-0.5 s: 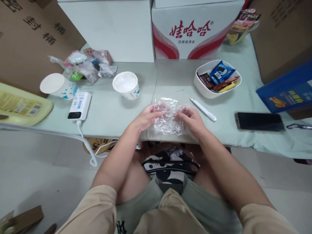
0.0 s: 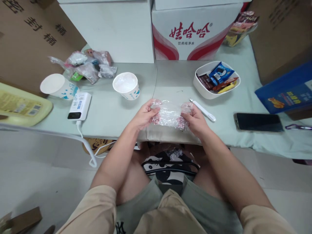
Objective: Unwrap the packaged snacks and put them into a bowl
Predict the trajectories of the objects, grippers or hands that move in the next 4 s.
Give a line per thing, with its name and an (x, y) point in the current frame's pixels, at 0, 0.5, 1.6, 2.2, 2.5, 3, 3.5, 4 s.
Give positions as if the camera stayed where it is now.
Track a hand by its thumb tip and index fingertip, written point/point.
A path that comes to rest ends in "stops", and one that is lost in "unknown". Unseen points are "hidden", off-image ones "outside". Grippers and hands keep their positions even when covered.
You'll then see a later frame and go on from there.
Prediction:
clear plastic wrapper: (170, 114) (171, 111) (126, 84) (123, 85) (126, 78) stops
left hand: (162, 110)/(161, 106) (163, 114)/(159, 99) (160, 108)/(156, 111) (162, 112)/(159, 115) (166, 110)/(160, 114) (172, 107)/(171, 109) stops
right hand: (179, 113)/(180, 110) (179, 114)/(188, 99) (133, 90)/(133, 87) (130, 94)/(128, 94) (139, 90)/(136, 88) (254, 129)/(250, 113) (252, 128)/(253, 110) (263, 134)/(257, 114)

